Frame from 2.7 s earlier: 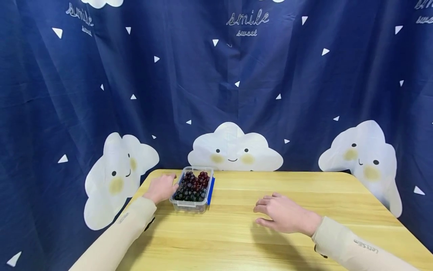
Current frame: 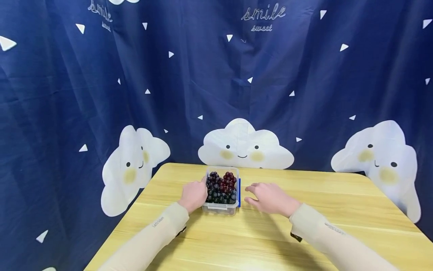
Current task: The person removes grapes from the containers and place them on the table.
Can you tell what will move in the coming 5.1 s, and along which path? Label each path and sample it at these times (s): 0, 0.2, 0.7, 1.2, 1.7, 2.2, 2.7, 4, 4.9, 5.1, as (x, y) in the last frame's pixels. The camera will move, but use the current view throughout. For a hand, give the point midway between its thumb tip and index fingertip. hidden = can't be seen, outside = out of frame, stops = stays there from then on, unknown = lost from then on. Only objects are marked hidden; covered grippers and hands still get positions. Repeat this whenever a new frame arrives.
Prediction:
clear plastic container with blue clips: (222, 191) (223, 192) (225, 195) (225, 195) (225, 197) stops
bunch of greenish-black grapes: (221, 198) (223, 199) (225, 201) (225, 202) (225, 204) stops
bunch of red grapes: (229, 181) (230, 182) (231, 184) (232, 185) (231, 186) (230, 187) (232, 188) stops
right hand: (244, 196) (240, 189) (238, 182) (239, 184) (238, 186) (240, 186) (240, 187) stops

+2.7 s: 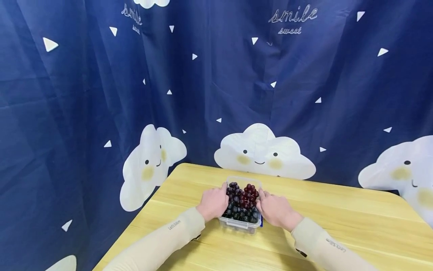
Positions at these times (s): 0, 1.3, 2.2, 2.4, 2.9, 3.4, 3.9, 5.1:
right hand: (257, 194) (258, 196) (259, 197) (259, 197) (256, 199) (242, 204) (233, 205) (229, 212)

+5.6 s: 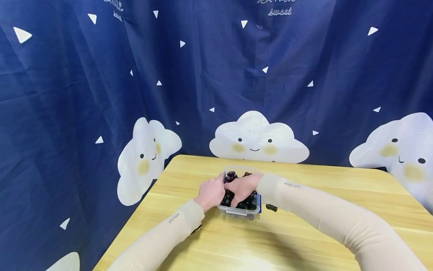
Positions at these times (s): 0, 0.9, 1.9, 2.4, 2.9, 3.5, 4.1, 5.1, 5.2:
bunch of greenish-black grapes: (239, 202) (239, 202) (240, 201) (240, 201) (238, 200) (238, 197) (241, 189) (257, 178) (258, 178)
right hand: (225, 198) (225, 199) (226, 197) (228, 197) (228, 193) (231, 190) (236, 181) (252, 167) (254, 167)

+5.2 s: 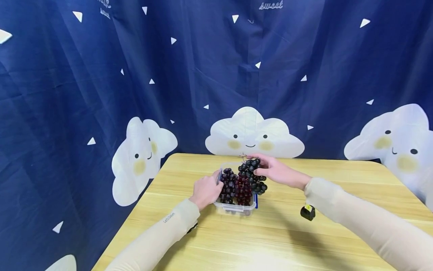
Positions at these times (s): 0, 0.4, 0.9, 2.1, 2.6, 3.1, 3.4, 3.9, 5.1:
bunch of greenish-black grapes: (253, 175) (262, 173) (268, 178) (270, 195) (268, 203) (270, 205) (272, 205) (274, 206) (279, 207)
right hand: (249, 164) (257, 163) (264, 168) (266, 194) (270, 210) (272, 214) (274, 205) (269, 208) (265, 192)

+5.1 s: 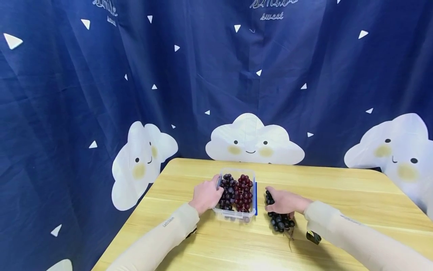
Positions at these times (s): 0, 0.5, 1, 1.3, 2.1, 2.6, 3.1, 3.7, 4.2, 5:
bunch of greenish-black grapes: (279, 214) (278, 212) (273, 204) (271, 201) (270, 199) (270, 198) (269, 199) (269, 199) stops
right hand: (265, 198) (266, 195) (264, 188) (263, 185) (264, 183) (266, 189) (264, 189) (264, 187) (264, 186) (257, 177)

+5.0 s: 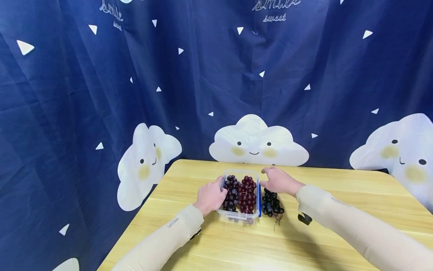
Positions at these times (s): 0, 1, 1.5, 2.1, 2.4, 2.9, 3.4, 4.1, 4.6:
right hand: (260, 178) (235, 181) (235, 181) (242, 182) (242, 182) (242, 183) (245, 185) (243, 187) (244, 189)

